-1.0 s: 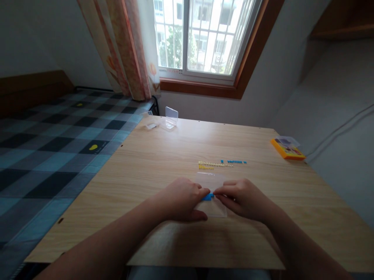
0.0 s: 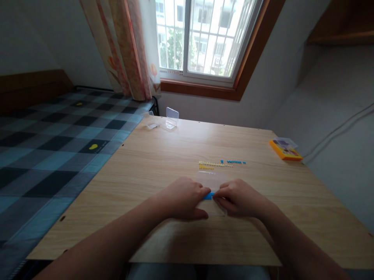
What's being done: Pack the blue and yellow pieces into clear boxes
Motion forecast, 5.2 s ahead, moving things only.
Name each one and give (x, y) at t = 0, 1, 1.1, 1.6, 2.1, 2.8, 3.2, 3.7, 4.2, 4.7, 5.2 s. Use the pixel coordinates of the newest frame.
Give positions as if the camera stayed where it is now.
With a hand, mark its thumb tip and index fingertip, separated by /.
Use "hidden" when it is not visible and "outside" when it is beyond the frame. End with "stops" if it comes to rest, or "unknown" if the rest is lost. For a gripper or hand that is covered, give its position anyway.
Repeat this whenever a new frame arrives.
small blue piece: (223, 162) (223, 162) (223, 162) (224, 160) (230, 156) (248, 155) (249, 155) (221, 199) (214, 196) stops
left hand: (205, 217)/(206, 198) (206, 218)/(206, 198) (208, 216)/(207, 197) (209, 213)/(207, 196) (207, 217)/(205, 201) (206, 211)/(208, 199) (205, 209)/(208, 199) (204, 215)/(208, 193) stops
right hand: (221, 201)/(221, 208) (234, 156)/(230, 153) (231, 157)/(227, 156) (228, 158)/(223, 159) (236, 152)/(231, 153) (248, 155)/(249, 156) (250, 154)/(249, 156) (226, 205)/(223, 209) (221, 204)/(220, 208) (218, 195)/(217, 198) (219, 195)/(216, 198)

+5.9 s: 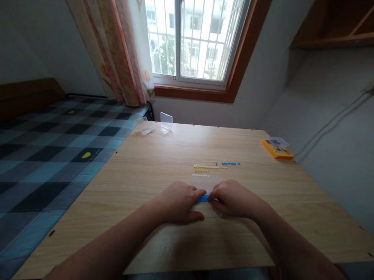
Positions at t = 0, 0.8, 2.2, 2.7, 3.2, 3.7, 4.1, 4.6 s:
small blue piece: (216, 164) (216, 164) (221, 159) (225, 158) (247, 160) (249, 151) (211, 200) (209, 198)
right hand: (216, 203)/(214, 209) (224, 159)/(220, 159) (228, 155)/(222, 158) (230, 155)/(227, 155) (248, 158)/(247, 158) (249, 150)/(249, 151) (216, 198)/(213, 202) (213, 202)/(211, 205)

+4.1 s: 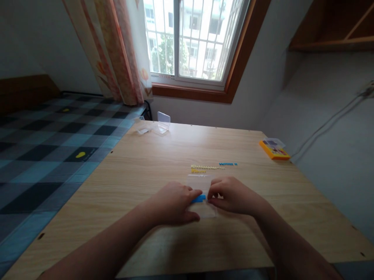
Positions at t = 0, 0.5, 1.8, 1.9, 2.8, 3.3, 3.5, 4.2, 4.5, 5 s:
left hand: (197, 220)/(199, 200) (197, 221)/(199, 200) (197, 221)/(199, 199) (197, 221)/(199, 200) (194, 217)/(199, 195) (195, 218)/(198, 197) (195, 216)/(198, 195) (192, 215)/(197, 193) stops
right hand: (213, 199)/(209, 203) (210, 203)/(208, 206) (213, 202)/(208, 208) (214, 202)/(210, 207) (225, 165)/(219, 163) (221, 160)/(216, 158) (233, 153)/(228, 151) (242, 159)/(237, 156) (243, 161)/(240, 160) (233, 163)/(230, 161)

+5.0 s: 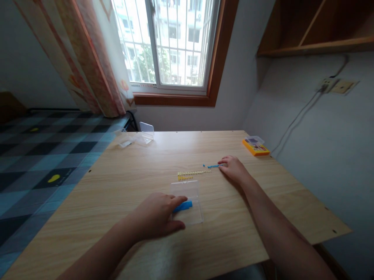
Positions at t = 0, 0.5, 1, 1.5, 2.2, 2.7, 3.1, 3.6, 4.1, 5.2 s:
small blue piece: (219, 166) (218, 165) (218, 165) (196, 209) (192, 221) (192, 221) (192, 221) (192, 221) (192, 221) (193, 211)
small blue piece: (217, 166) (217, 166) (217, 166) (196, 207) (194, 213) (193, 207) stops
right hand: (220, 166)/(217, 165) (218, 166)/(216, 165) (218, 165)/(217, 167) (202, 208)/(196, 213) (201, 213)/(196, 220) (198, 212)/(200, 217) (198, 213)/(200, 219) (198, 207)/(199, 214) (198, 209)/(196, 215) (201, 212)/(197, 218)

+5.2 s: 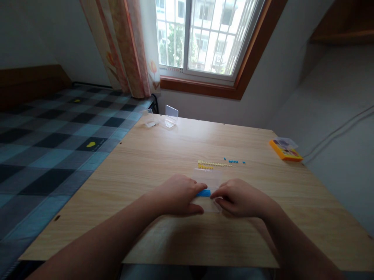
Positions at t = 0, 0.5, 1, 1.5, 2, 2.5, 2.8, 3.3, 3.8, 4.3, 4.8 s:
small blue piece: (225, 159) (225, 159) (225, 159) (225, 159) (232, 155) (248, 158) (249, 159) (247, 153) (211, 201) (211, 204) (213, 205)
right hand: (219, 201)/(213, 205) (220, 201)/(211, 203) (224, 193)/(216, 196) (233, 155)/(228, 153) (236, 154)/(232, 153) (249, 158)/(247, 157) (251, 159)/(250, 157) (247, 155)/(246, 157) (217, 206)/(214, 211) (217, 205)/(213, 211) (218, 200)/(212, 206)

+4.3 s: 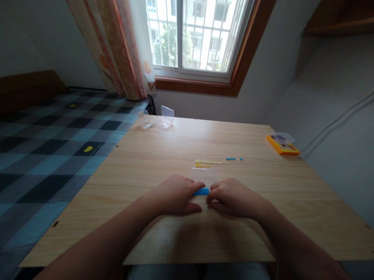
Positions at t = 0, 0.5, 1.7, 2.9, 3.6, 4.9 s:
small blue piece: (209, 202) (211, 203) (213, 202) (211, 192) stops
right hand: (215, 203)/(212, 209) (215, 198)/(211, 204) (220, 202)/(218, 209) (218, 194)/(220, 201) (214, 194)/(215, 198) (218, 195)/(218, 201)

